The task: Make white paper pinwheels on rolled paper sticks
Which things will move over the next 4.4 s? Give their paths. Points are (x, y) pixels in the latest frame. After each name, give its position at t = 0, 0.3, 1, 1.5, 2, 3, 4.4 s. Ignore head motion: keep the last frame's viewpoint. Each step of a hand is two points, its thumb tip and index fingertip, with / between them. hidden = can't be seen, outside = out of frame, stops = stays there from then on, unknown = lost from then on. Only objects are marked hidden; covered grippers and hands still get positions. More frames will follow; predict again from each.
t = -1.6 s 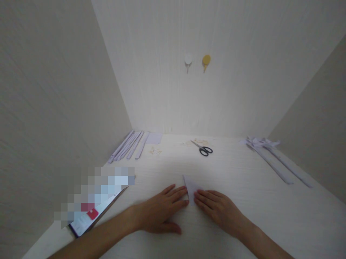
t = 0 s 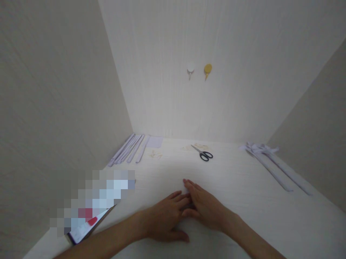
white paper square: (193, 197) (193, 198) (198, 198) (199, 198) (194, 193) (200, 198) (200, 207)
left hand: (191, 246)/(199, 216) (192, 248)/(200, 212) (191, 246)/(199, 208) (191, 246)/(199, 208) (203, 246)/(205, 202) (191, 223)/(193, 190) unknown
right hand: (183, 215)/(184, 182) (188, 217)/(185, 185) (227, 240)/(218, 205) (221, 230)/(216, 203) (204, 233)/(200, 204) (214, 206)/(212, 191) (208, 228)/(201, 208)

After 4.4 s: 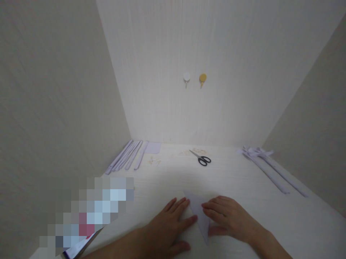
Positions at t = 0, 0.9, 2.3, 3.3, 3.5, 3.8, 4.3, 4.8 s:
white paper square: (200, 214) (198, 214) (187, 203) (194, 213) (196, 215) (195, 205) (201, 199) (195, 202)
right hand: (209, 235)/(201, 214) (205, 213)/(203, 215) (198, 214)/(190, 197) (207, 218)/(200, 230) (211, 211)/(204, 217) (208, 194)/(205, 188) (209, 190)/(212, 185) (205, 203)/(193, 193)

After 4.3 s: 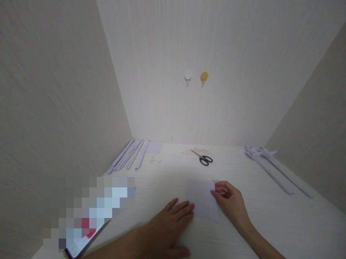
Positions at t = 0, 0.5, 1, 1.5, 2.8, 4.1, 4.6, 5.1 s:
white paper square: (203, 199) (197, 202) (192, 199) (191, 197) stops
left hand: outside/(198, 216) (189, 258)/(197, 214) (187, 257)/(193, 216) (187, 256)/(194, 214) (185, 247)/(193, 216) (185, 246)/(193, 215) (185, 245)/(195, 212) (189, 243)/(196, 216)
right hand: (211, 190)/(215, 186) (207, 204)/(195, 193) (206, 213)/(191, 203) (202, 217)/(190, 207) (201, 217)/(189, 208) (207, 220)/(190, 207) (208, 217)/(192, 204) (197, 212)/(190, 200)

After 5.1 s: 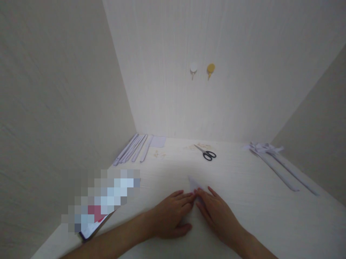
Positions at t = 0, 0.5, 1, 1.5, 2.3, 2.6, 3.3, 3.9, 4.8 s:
white paper square: (195, 189) hidden hidden hidden (198, 194) (200, 194) (195, 200) (193, 195) (191, 191)
left hand: (190, 230)/(198, 207) (192, 231)/(201, 209) (190, 229)/(202, 205) (193, 230)/(199, 207) (192, 230)/(199, 207) (191, 228)/(200, 207) (196, 214)/(199, 189) (192, 210)/(194, 189) (182, 206)/(185, 187)
right hand: (199, 203)/(193, 193) (189, 208)/(189, 182) (188, 203)/(187, 178) (191, 203)/(187, 179) (211, 227)/(203, 196) (224, 239)/(215, 205) (194, 208)/(192, 184) (195, 203)/(195, 183) (196, 203)/(197, 185)

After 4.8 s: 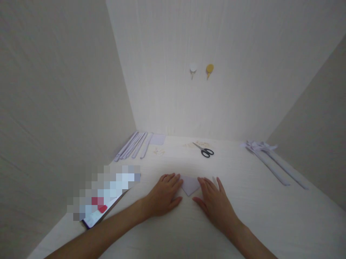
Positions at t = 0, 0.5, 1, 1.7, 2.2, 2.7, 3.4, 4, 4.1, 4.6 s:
white paper square: (190, 185) (187, 187) (189, 185) (190, 184) (186, 186) (185, 189) (188, 199) (184, 194) (184, 193) (184, 181)
left hand: (180, 199)/(184, 182) (183, 199)/(190, 179) (182, 196)/(187, 178) (177, 186)/(179, 176) (179, 190)/(180, 180) (180, 194)/(182, 182) (185, 204)/(180, 189) (183, 193)/(178, 180) (183, 193)/(178, 180) (182, 184)/(185, 184)
right hand: (194, 196)/(195, 179) (190, 200)/(186, 180) (196, 199)/(194, 180) (205, 188)/(204, 178) (196, 191)/(196, 180) (194, 194)/(190, 182) (193, 206)/(192, 191) (191, 202)/(190, 204) (192, 200)/(192, 207) (204, 182)/(203, 188)

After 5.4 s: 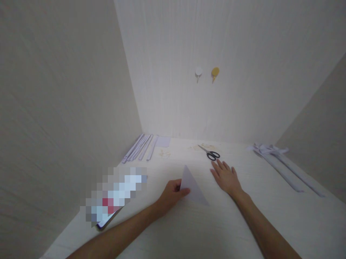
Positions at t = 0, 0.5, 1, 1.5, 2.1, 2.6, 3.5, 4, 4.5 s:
white paper square: (191, 189) (192, 190) (191, 189) (184, 182) (190, 177) (199, 180) (184, 164) stops
black-handled scissors: (210, 153) (210, 153) (210, 153) (213, 151) (216, 179) (219, 181) (207, 197) stops
left hand: (191, 190)/(193, 189) (191, 190)/(194, 188) (190, 190)/(193, 190) (185, 184)/(185, 178) (188, 172)/(188, 173) (199, 185)/(201, 187) (185, 171)/(186, 171) stops
right hand: (212, 170)/(212, 162) (213, 159)/(215, 153) (213, 155)/(215, 157) (215, 154)/(216, 155) (204, 182)/(204, 182) (206, 182)/(208, 187) (202, 201)/(216, 213) stops

